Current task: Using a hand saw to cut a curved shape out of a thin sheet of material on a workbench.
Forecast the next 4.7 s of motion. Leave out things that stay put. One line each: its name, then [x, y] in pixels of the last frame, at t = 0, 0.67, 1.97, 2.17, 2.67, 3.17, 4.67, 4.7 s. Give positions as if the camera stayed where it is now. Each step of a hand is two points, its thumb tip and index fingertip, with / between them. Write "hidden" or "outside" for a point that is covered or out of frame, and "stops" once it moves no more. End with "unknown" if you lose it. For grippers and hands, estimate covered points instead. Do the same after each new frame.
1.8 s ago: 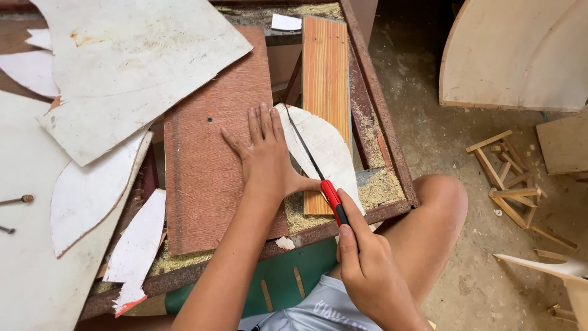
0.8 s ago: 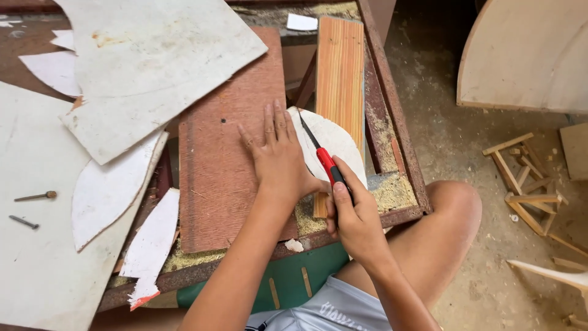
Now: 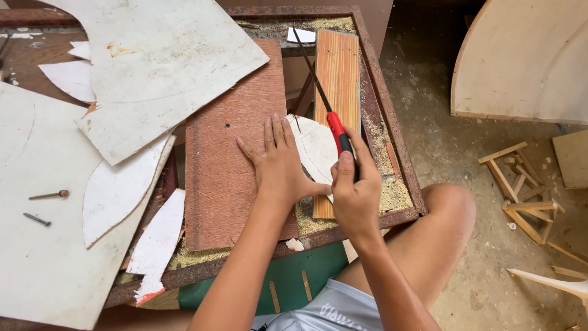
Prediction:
hand saw with red and black handle: [334, 122] [372, 217] [343, 219] [331, 209] [324, 185] [316, 171] [319, 147] [318, 147]
curved white plywood piece with pencil line: [318, 153] [327, 163] [328, 162] [328, 162] [328, 161] [329, 161] [325, 154] [325, 154]
left hand: [332, 193]/[284, 121] [330, 183]/[286, 128] [342, 194]/[283, 129] [342, 194]/[284, 130] [327, 186]/[285, 133] [304, 182]/[286, 131] [317, 170]/[269, 142] [323, 170]/[264, 133]
right hand: [348, 154]/[344, 127] [398, 260]/[391, 225] [359, 265]/[350, 219] [344, 250]/[339, 208] [336, 220]/[330, 184] [330, 199]/[320, 166] [335, 158]/[322, 140] [336, 158]/[322, 140]

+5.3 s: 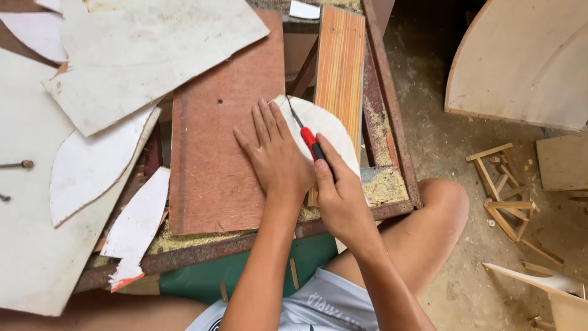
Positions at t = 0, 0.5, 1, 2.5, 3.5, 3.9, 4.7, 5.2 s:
hand saw with red and black handle: [308, 137] [335, 174] [330, 161] [305, 128] [320, 140] [331, 164] [330, 165] [301, 124]
curved white plywood piece with pencil line: [323, 140] [319, 135] [320, 131] [318, 128] [316, 131] [320, 136] [318, 137] [322, 132]
left hand: [301, 146]/[273, 106] [340, 147]/[270, 91] [339, 147]/[271, 91] [305, 135]/[278, 92] [331, 145]/[279, 90] [335, 147]/[279, 91] [325, 151]/[280, 93] [300, 137]/[280, 93]
right hand: [329, 173]/[318, 147] [358, 211]/[348, 178] [349, 196]/[341, 166] [317, 152]/[313, 129] [339, 165]/[329, 139] [346, 191]/[333, 159] [356, 199]/[340, 166] [317, 143]/[311, 122]

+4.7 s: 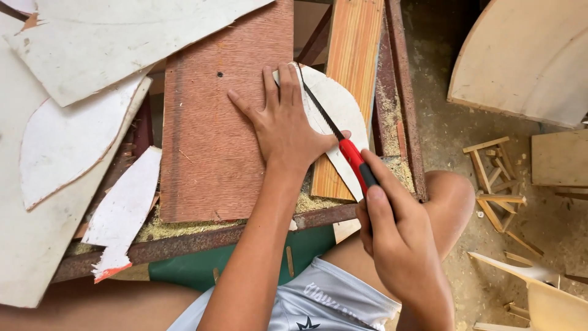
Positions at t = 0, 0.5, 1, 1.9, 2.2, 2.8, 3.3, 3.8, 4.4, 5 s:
hand saw with red and black handle: [349, 151] [317, 103] [316, 102] [402, 154] [415, 196] [403, 208] [391, 200] [343, 139] [341, 127] [327, 94]
curved white plywood piece with pencil line: [333, 119] [336, 113] [339, 117] [339, 128] [341, 129] [343, 127] [341, 127] [341, 122] [339, 116] [342, 116]
left hand: [338, 134]/[293, 66] [310, 117]/[292, 65] [310, 120]/[292, 68] [355, 136]/[302, 61] [353, 134]/[296, 60] [355, 137]/[291, 62] [357, 137]/[290, 63] [337, 139]/[291, 66] [342, 152]/[292, 72] [314, 135]/[293, 75]
right hand: [376, 191]/[360, 153] [333, 125]/[326, 101] [331, 127]/[324, 101] [418, 207]/[418, 167] [462, 252]/[445, 201] [446, 268]/[418, 208] [422, 251]/[397, 196] [356, 165]/[343, 132] [360, 151]/[340, 126] [334, 109]/[326, 95]

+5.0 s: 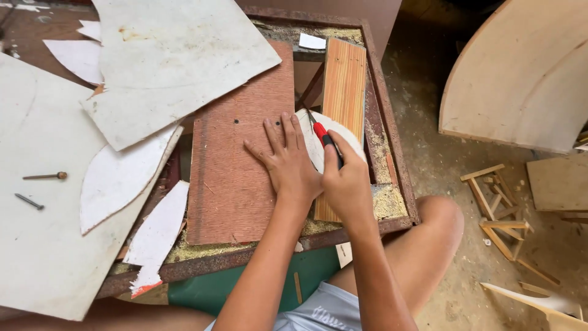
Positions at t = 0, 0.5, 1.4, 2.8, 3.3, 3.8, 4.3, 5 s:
hand saw with red and black handle: [320, 131] [337, 128] [369, 161] hidden hidden [377, 255] [370, 226] [342, 169]
curved white plywood piece with pencil line: [334, 147] [323, 152] [335, 152] stops
left hand: [312, 164]/[292, 117] [336, 176]/[289, 116] [296, 107]/[320, 109] [306, 125]/[313, 116] [303, 139]/[313, 116] [309, 154]/[313, 116] stops
right hand: [326, 142]/[319, 132] [356, 150]/[350, 131] [369, 193]/[378, 172] unknown

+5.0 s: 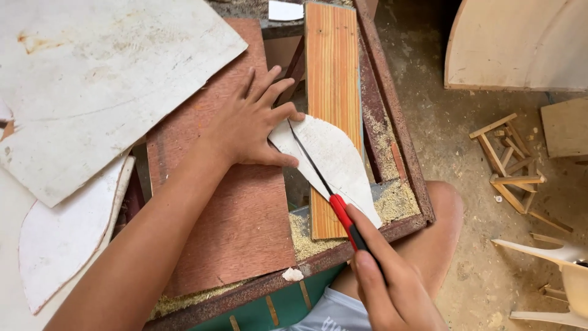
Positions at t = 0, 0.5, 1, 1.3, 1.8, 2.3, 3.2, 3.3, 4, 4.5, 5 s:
hand saw with red and black handle: [338, 205] [323, 186] [317, 173] [349, 230] [317, 180] [344, 221] [333, 203] [310, 171] [306, 155] [353, 223] [309, 165]
right hand: [363, 261]/[347, 210] [340, 230]/[328, 187] [334, 211]/[321, 170] [374, 276]/[355, 230] [333, 222]/[325, 181] [364, 262]/[349, 222] [349, 242]/[334, 202] [328, 198]/[315, 167] [319, 173]/[309, 149] [387, 275]/[369, 229] [324, 193]/[314, 163]

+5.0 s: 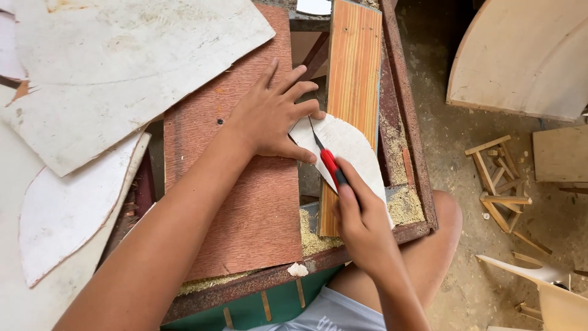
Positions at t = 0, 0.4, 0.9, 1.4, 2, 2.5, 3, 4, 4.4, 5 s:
hand saw with red and black handle: [328, 160] [333, 161] [376, 213] [331, 164] [324, 161] [329, 160] [331, 168] [415, 136] [418, 205] [392, 274]
curved white plywood piece with pencil line: [348, 162] [344, 157] [345, 165] [345, 162] [346, 162] [344, 159] [351, 166] [347, 194] [315, 169] [333, 167]
left hand: [317, 166]/[317, 117] [316, 168]/[317, 118] [318, 168]/[320, 118] [317, 169]/[319, 118] [318, 168]/[320, 119] [319, 168]/[326, 114] [311, 108]/[301, 116] [323, 138]/[319, 147] [275, 97]/[267, 93] [275, 109]/[275, 104]
right hand: [342, 189]/[333, 159] [356, 191]/[347, 161] [415, 266]/[395, 217] [348, 191]/[337, 162] [337, 195]/[335, 163] [344, 190]/[340, 162] [332, 213]/[339, 178] [415, 210]/[429, 157] [435, 264]/[430, 214] outside/[407, 282]

